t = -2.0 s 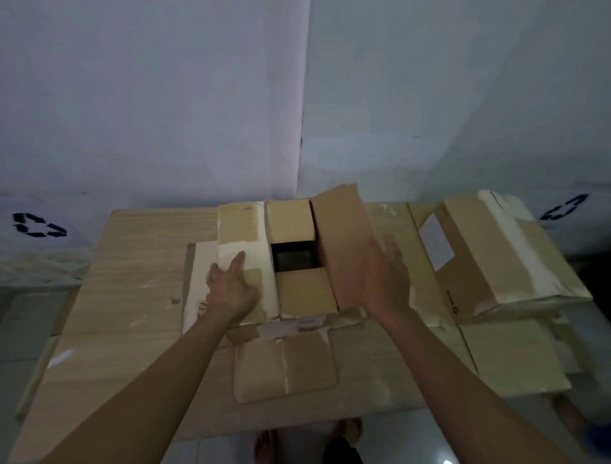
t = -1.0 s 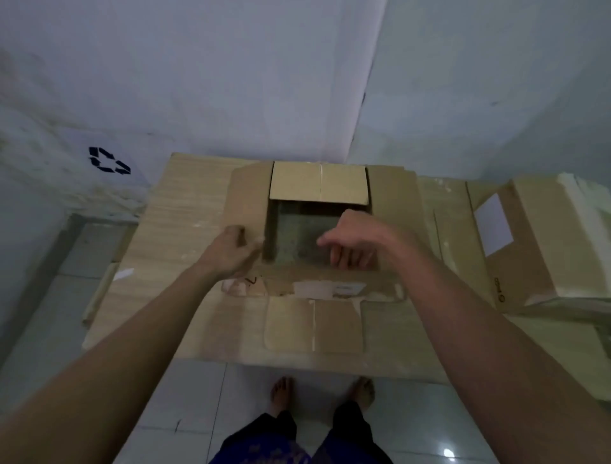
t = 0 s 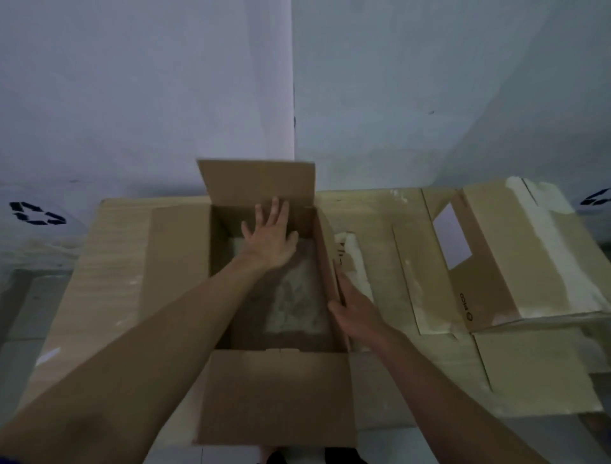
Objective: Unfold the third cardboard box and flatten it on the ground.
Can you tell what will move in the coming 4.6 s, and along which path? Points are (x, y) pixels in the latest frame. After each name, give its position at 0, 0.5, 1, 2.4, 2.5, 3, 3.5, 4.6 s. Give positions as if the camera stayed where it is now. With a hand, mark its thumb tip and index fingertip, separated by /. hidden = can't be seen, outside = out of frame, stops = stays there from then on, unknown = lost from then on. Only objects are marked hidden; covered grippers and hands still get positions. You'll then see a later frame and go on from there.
cardboard box with UN 3481 battery mark: (277, 287) (264, 283) (258, 280) (186, 441) (185, 450) (224, 377) (237, 346) outside
left hand: (296, 232)/(286, 201) (355, 276)/(322, 251) (295, 263)/(288, 260) (127, 407)/(166, 422) (126, 409)/(161, 439) outside/(158, 446) (172, 369)/(151, 348) outside
right hand: (328, 297)/(335, 261) (353, 297)/(369, 296) (347, 290)/(332, 294) (299, 396)/(321, 337) (278, 412)/(296, 338) outside/(227, 437) (281, 356)/(290, 336) (60, 340)/(90, 322)

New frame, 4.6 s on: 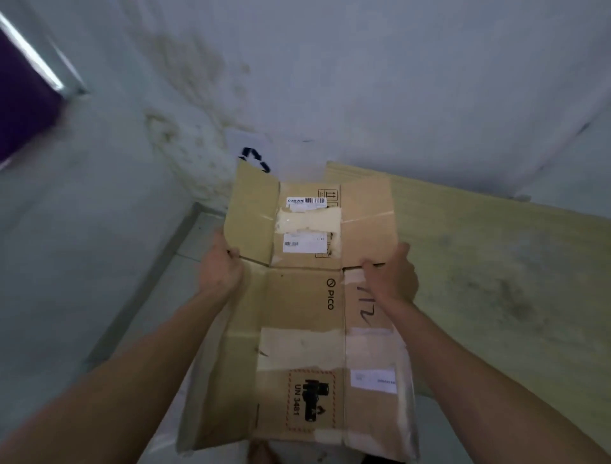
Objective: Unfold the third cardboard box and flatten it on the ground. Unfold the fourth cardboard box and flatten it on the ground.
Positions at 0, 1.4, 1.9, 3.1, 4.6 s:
cardboard box with UN 3481 battery mark: (305, 292) (212, 235) (239, 260) (247, 264) (247, 264)
left hand: (232, 249)/(227, 235) (183, 211)/(187, 207) (221, 243)/(219, 240) (221, 224)/(226, 218) (462, 275)/(458, 252)
right hand: (368, 259)/(392, 253) (249, 237)/(265, 233) (261, 265)/(279, 260) (235, 231)/(255, 227) (504, 314)/(522, 293)

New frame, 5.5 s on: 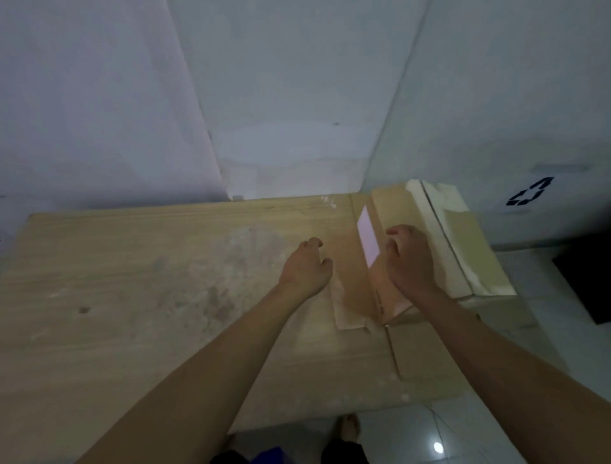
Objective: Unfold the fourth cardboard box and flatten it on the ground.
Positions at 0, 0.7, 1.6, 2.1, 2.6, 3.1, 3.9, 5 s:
cardboard box with blank white label: (425, 256) (444, 257) (349, 277) (353, 279) (346, 296) (339, 294) (350, 251) (387, 221)
left hand: (329, 257)/(320, 242) (379, 267)/(343, 247) (306, 279)/(295, 262) (266, 271)/(261, 246) (250, 287)/(227, 291) (259, 298)/(244, 278) (330, 213)/(315, 187) (318, 188)/(308, 195)
right hand: (392, 246)/(388, 237) (402, 256)/(431, 240) (397, 257)/(397, 220) (360, 296)/(347, 250) (328, 284)/(347, 291) (326, 320)/(330, 299) (366, 273)/(371, 247) (392, 214)/(365, 217)

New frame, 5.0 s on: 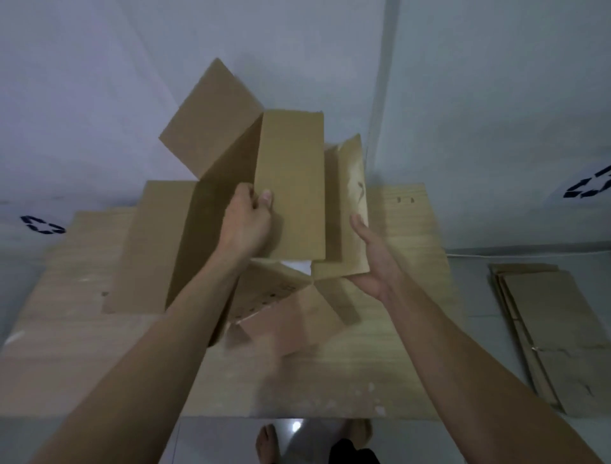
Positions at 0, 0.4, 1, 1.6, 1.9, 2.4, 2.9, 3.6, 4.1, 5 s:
cardboard box with blank white label: (263, 230) (164, 193) (167, 335) (218, 309) (226, 294) (227, 301) (94, 321) outside outside (61, 324)
left hand: (266, 189)/(263, 196) (90, 155)/(129, 172) (87, 315)/(147, 319) (153, 366)/(163, 370) (162, 317)/(148, 316) (167, 288)/(160, 292) (7, 313)/(10, 315) outside outside (31, 306)/(34, 307)
right hand: (355, 214)/(332, 218) (224, 122)/(191, 143) (247, 348)/(259, 320) (239, 413)/(233, 361) (263, 328)/(266, 314) (273, 267)/(295, 270) (157, 263)/(171, 265) outside outside (93, 311)/(93, 311)

